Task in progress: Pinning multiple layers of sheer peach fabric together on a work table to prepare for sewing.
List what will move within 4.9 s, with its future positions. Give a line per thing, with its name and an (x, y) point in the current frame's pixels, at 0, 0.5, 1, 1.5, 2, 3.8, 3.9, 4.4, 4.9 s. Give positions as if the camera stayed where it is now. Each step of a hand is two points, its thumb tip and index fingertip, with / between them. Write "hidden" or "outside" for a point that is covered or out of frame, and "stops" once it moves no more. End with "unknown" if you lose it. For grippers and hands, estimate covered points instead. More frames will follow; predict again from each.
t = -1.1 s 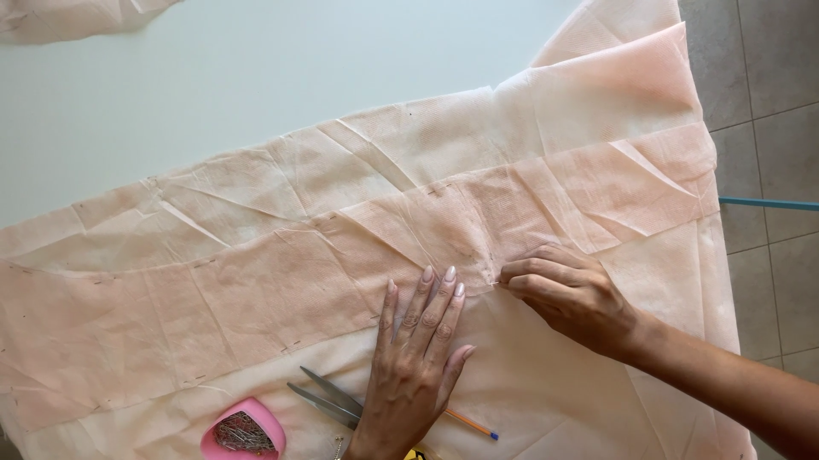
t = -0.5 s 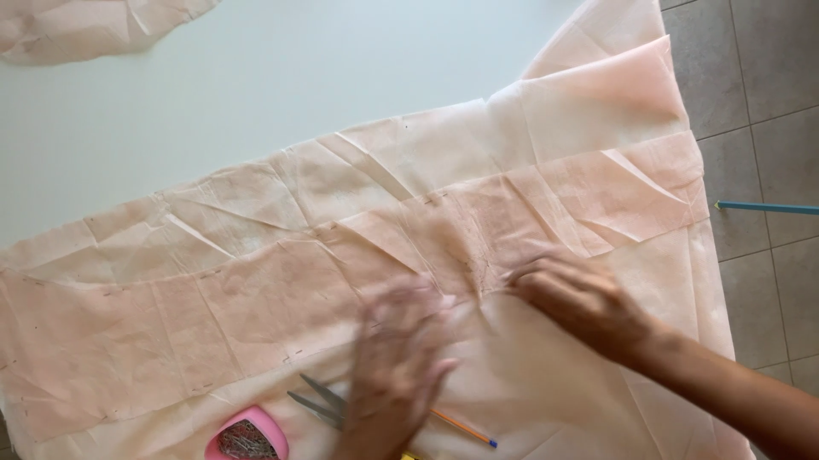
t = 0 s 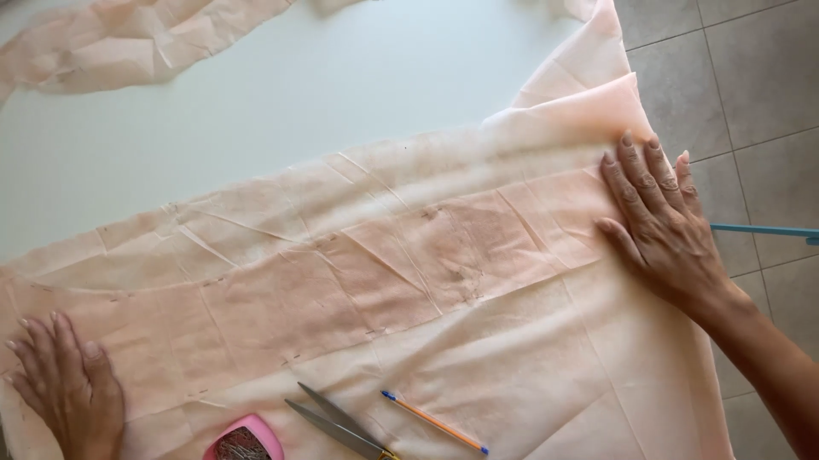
sheer peach fabric with pinned strip: (409, 275) (403, 270) (407, 281) (407, 281) (407, 281) (405, 327) (417, 336) (494, 256) (530, 252)
pink heart-shaped pin dish: (244, 443) (244, 443) (244, 443) outside (597, 333) (539, 416) stops
left hand: (89, 343)/(54, 315) (79, 375)/(43, 345) (78, 390)/(32, 366) (50, 401)/outside (174, 439)/(106, 434) unknown
right hand: (598, 223)/(608, 156) (553, 221)/(545, 155) (369, 362)/(346, 317) outside (595, 378)/(643, 342) outside outside/(792, 428) (676, 386)/(744, 345) (758, 354)/outside

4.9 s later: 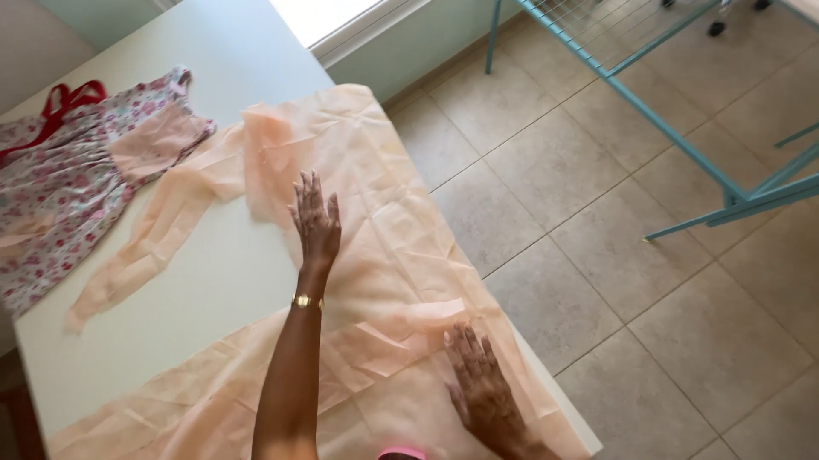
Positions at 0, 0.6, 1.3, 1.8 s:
sheer peach fabric with pinned strip: (352, 339) (334, 377) (319, 382) (321, 379)
left hand: (332, 203)/(315, 178) (189, 445)/(177, 414) (144, 443)/(123, 415) (304, 403)/(313, 368)
right hand: (449, 372)/(449, 332) (428, 312)/(434, 283) (421, 303)/(424, 276) (422, 305)/(423, 280)

